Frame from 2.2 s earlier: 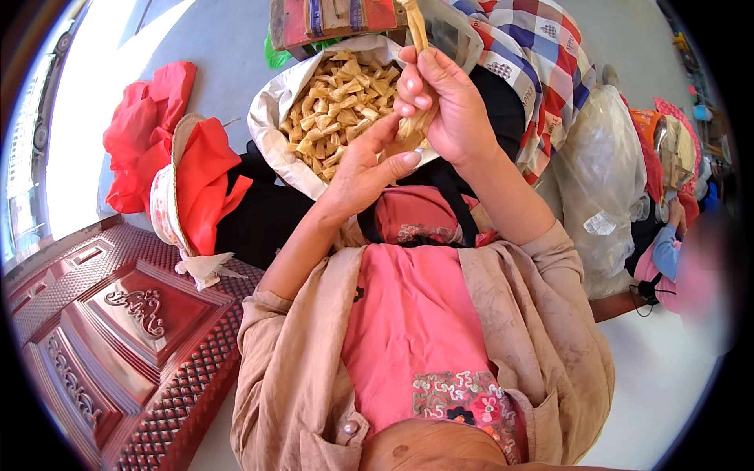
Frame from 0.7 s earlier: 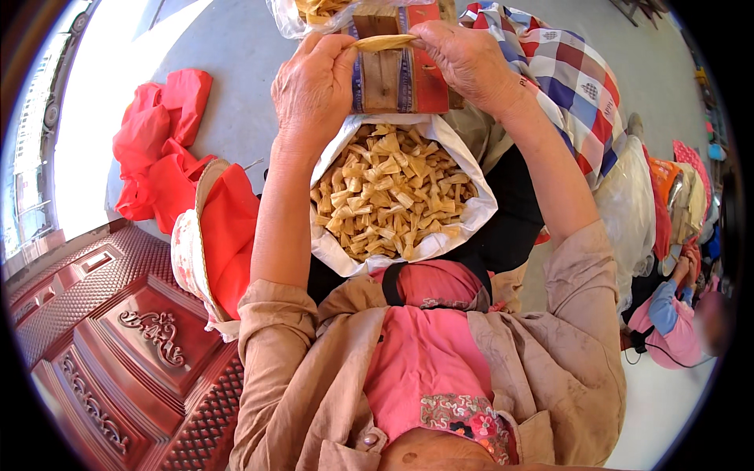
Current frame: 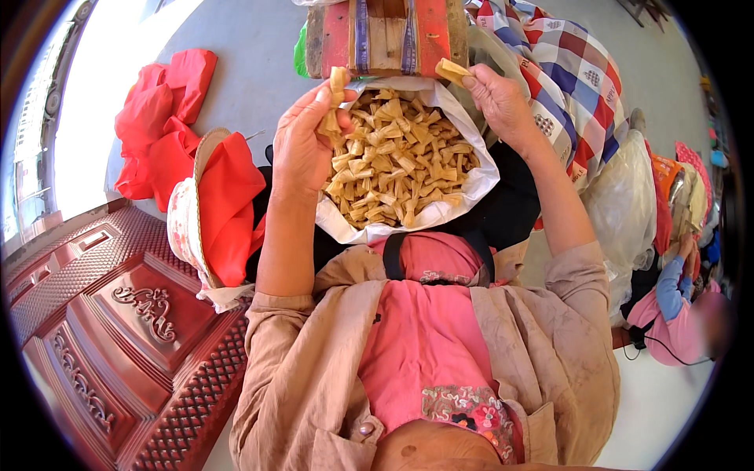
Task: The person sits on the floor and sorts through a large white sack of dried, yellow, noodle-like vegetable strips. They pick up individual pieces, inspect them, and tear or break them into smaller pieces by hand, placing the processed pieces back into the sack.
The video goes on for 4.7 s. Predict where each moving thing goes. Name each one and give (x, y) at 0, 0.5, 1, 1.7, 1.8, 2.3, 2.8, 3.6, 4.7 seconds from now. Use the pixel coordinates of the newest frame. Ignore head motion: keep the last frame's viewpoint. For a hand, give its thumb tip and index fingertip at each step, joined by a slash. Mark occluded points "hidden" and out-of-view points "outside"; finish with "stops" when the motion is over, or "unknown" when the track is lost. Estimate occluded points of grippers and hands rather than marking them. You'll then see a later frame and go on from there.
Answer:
short yellow strip: (454, 72) (428, 123) (486, 185) (388, 218) (361, 211) (410, 210) (411, 231) (411, 206) (415, 214)
left hand: (326, 94)/(341, 80) (353, 155)/(352, 128) (401, 229)/(411, 235) (312, 254)/(345, 269) (319, 255)/(353, 258) (412, 239)/(409, 235) (397, 231)/(398, 225) (406, 220)/(396, 215) (382, 211)/(386, 188)
right hand: (462, 81)/(465, 82) (443, 134)/(445, 132) (429, 232)/(407, 217) (437, 219)/(435, 218) (420, 220)/(423, 216) (421, 221)/(423, 234) (432, 219)/(425, 226) (420, 208)/(398, 185) (453, 209)/(451, 201)

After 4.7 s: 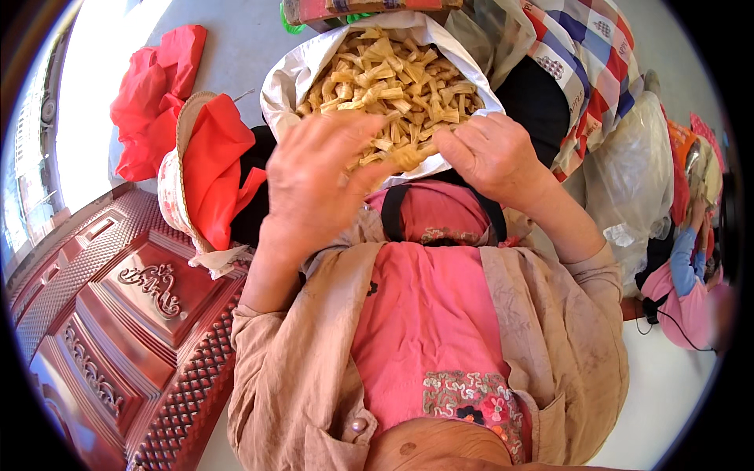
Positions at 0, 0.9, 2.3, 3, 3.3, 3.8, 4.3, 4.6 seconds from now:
short yellow strip: (410, 154) outside (306, 78) (364, 100) (372, 95) (394, 91) (384, 95) (411, 100)
left hand: (370, 151)/(373, 126) outside (300, 89)/(304, 78) (360, 109)/(359, 80) (360, 97)/(360, 86) (326, 80)/(328, 78) (347, 76)/(343, 78) (253, 81)/(260, 76)
right hand: (455, 150)/(451, 140) outside (417, 67)/(407, 53) (373, 95)/(376, 99) (375, 106)/(375, 100) (402, 96)/(401, 99) (385, 116)/(390, 118) (413, 88)/(397, 96)

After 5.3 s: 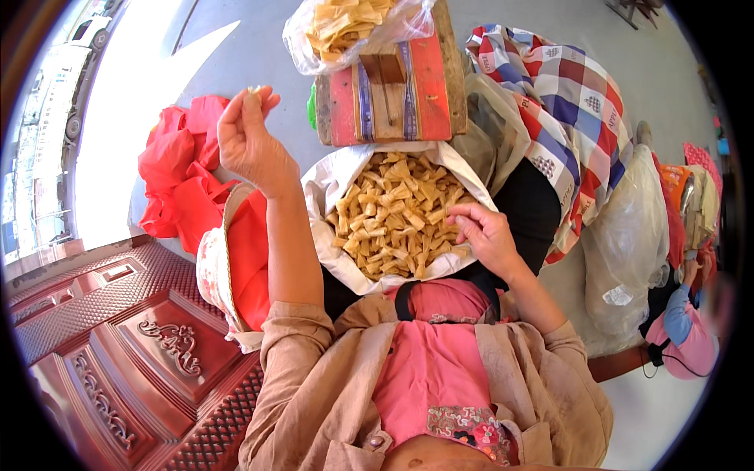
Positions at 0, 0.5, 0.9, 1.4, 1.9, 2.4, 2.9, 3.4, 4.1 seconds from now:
white sack of yellow knots: (395, 214) (395, 214) (395, 214) (395, 214) (396, 210) (403, 208) (384, 225) (393, 224) (398, 220)
left hand: (253, 94)/(252, 89) (302, 127)/(301, 117) (337, 192)/(328, 176) (341, 203)/(333, 178) (334, 208)/(327, 190) (320, 209)/(315, 202) (309, 241)/(300, 246) (314, 234)/(304, 239) (313, 228)/(302, 233)
right hand: (460, 218)/(450, 212) (436, 230)/(425, 213) (371, 220)/(357, 191) (433, 202)/(431, 189) (432, 180)/(427, 162) (377, 246)/(353, 217) (343, 220)/(335, 206) (412, 224)/(386, 197) (405, 246)/(398, 209)

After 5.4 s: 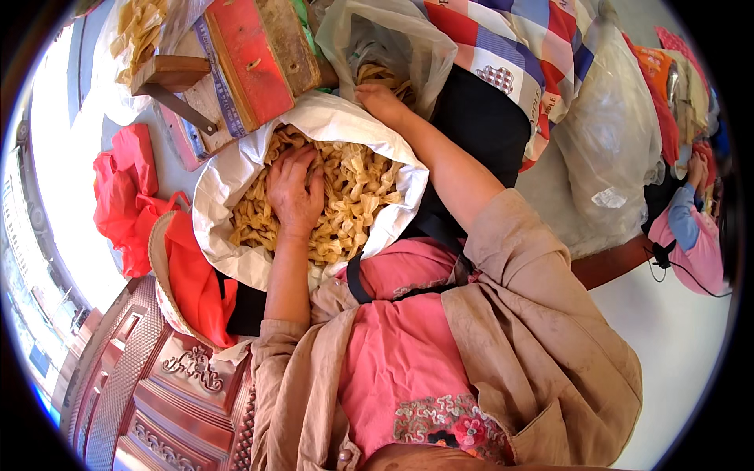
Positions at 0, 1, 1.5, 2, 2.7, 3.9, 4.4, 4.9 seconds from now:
bunch of long yellow strips: (386, 82) (392, 67) (421, 91) (369, 163) (282, 318) (206, 203) (315, 240) (339, 184)
left hand: (316, 168)/(313, 152) (316, 165)/(314, 148) (320, 162)/(318, 144) (350, 171)/(329, 133) (154, 352)/(206, 367) (85, 357)/(115, 375) (206, 287)/(233, 285) (304, 217)/(314, 188)
right hand: (351, 97)/(347, 97) (391, 87)/(395, 81) (413, 95)/(413, 91) (374, 257)/(333, 230) outside (377, 40)/(354, 38) (332, 155)/(319, 129) (425, 150)/(392, 107)

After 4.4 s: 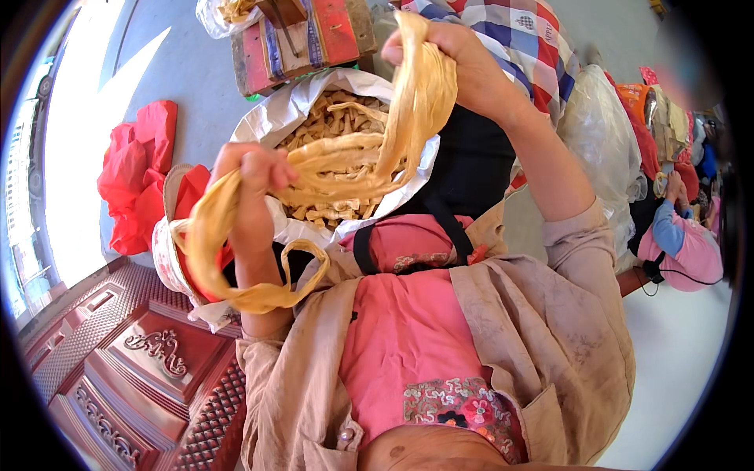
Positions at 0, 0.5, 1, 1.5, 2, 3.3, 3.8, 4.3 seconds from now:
bunch of long yellow strips: (348, 165) (364, 154) (349, 189) (350, 179) (348, 189) stops
long yellow strip: hidden hidden hidden (324, 120) (273, 146) (338, 150) (320, 160) (353, 164)
left hand: (253, 145)/(272, 164) (328, 174)/(344, 147) (307, 131)/(314, 120) (293, 158)/(307, 160) (263, 223)/(285, 220) (342, 171)/(328, 167) (280, 164)/(288, 166) (333, 181)/(335, 170)
right hand: (393, 64)/(385, 52) (445, 96)/(422, 73) (348, 134)/(324, 99) (347, 116)/(352, 88) (340, 182)/(336, 175) (341, 155)/(314, 130) (366, 155)/(347, 131) (369, 175)/(382, 164)

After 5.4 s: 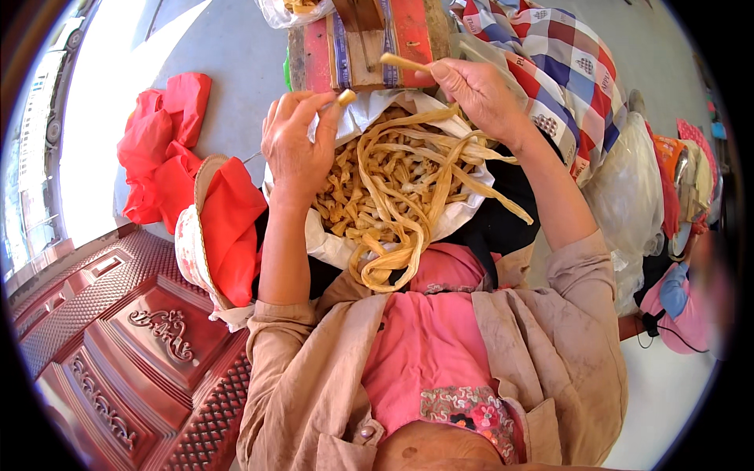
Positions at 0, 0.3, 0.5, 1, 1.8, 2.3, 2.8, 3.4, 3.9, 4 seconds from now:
long yellow strip: (412, 65) (376, 155) (394, 186) (371, 185) (411, 178) (394, 182) (413, 181) (389, 56) (439, 52) (418, 87)
left hand: (330, 105)/(326, 96) (321, 136)/(355, 145) (375, 185)/(396, 204) (395, 235)/(381, 218) (384, 204)/(380, 198) (356, 181)/(356, 181) (386, 191)/(384, 167) (350, 77)/(347, 68) (319, 100)/(315, 90) (327, 113)/(324, 102)
right hand: (434, 71)/(426, 80) (409, 153)/(409, 143) (418, 167)/(407, 157) (396, 210)/(392, 216) (420, 180)/(412, 168) (436, 173)/(419, 149) (434, 189)/(438, 179) (427, 59)/(428, 48) (448, 60)/(444, 51) (440, 86)/(427, 70)

